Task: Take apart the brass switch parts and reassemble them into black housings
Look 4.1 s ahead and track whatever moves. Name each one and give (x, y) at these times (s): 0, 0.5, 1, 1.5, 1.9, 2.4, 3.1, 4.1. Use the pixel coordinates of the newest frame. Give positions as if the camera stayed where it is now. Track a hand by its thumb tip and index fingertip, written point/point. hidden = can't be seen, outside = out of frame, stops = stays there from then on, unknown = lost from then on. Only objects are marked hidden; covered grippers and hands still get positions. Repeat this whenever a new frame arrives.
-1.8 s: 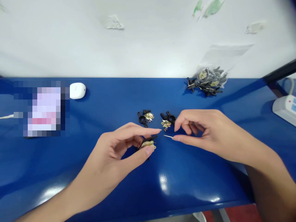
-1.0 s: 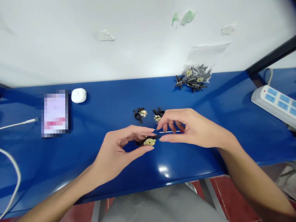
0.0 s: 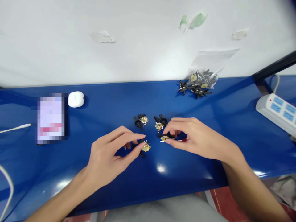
assembled black switch with brass plate: (165, 138) (166, 141) (164, 142) (165, 143) (165, 143) (165, 144) (164, 145) (163, 146)
black plastic housing with two arms: (142, 152) (142, 152) (142, 152) (139, 158) (141, 161) (140, 162) (137, 161) (136, 164)
left hand: (142, 142)/(147, 139) (139, 156)/(145, 146) (139, 159)/(139, 145) (140, 159)/(145, 150) (142, 160)/(147, 151) (141, 160)/(146, 150) (141, 160)/(140, 152) (139, 161)/(139, 156)
right hand: (167, 141)/(167, 140) (167, 144)/(165, 142) (166, 145)/(163, 142) (165, 148)/(163, 142) (166, 148)/(164, 143) (166, 149)/(162, 142) (165, 149)/(163, 145) (166, 136)/(165, 133)

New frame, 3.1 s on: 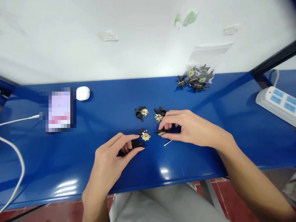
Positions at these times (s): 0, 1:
right hand: (163, 136)/(161, 133) (164, 122)/(163, 121)

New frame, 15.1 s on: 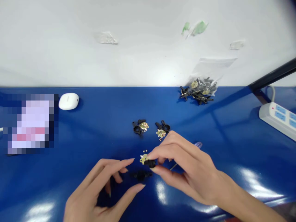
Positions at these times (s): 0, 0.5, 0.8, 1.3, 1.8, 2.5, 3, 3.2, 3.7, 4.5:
black plastic housing with two arms: (141, 175) (141, 179) (141, 182) (142, 172) (141, 172) (137, 168) (135, 167) (135, 166) (133, 166) (133, 163)
small round black plastic insert: (150, 163) (143, 183) (142, 186) hidden hidden hidden hidden hidden hidden hidden
right hand: (154, 170)/(150, 162) (147, 187)/(140, 178) (153, 182)/(139, 185) (149, 171)/(155, 177) (155, 171)/(139, 167) (164, 148)/(153, 144) (158, 153)/(149, 151) (156, 155)/(148, 154) (155, 156)/(153, 160) (159, 157)/(157, 163)

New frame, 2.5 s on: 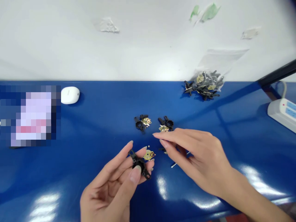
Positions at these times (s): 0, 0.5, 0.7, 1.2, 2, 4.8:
black plastic housing with two arms: (139, 165) (137, 163) (137, 163) (135, 162) (134, 159) (147, 165)
small brass contact piece: (152, 154) (152, 154) (152, 154) (151, 154) (153, 154) (150, 170)
left hand: (139, 162)/(129, 146) (136, 162)/(126, 147) stops
right hand: (166, 144)/(155, 140) (160, 149)/(151, 147) (158, 151)/(150, 150) (157, 152)/(155, 156) (161, 152)/(158, 159) (156, 167)/(154, 175)

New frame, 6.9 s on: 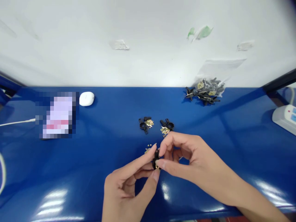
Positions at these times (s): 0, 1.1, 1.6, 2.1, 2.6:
black plastic housing with two arms: (156, 161) (156, 164) (151, 159) (139, 153) (135, 150)
small brass contact piece: (157, 165) (156, 167) (151, 158) (139, 153) (135, 150)
left hand: (161, 169)/(156, 150) (161, 171)/(156, 150) (153, 163)/(151, 145) (146, 162)/(139, 144) (141, 158)/(135, 141)
right hand: (157, 165)/(161, 160) (154, 163)/(159, 160) (168, 134)/(166, 146) (170, 133)/(173, 138) (157, 150)/(155, 150)

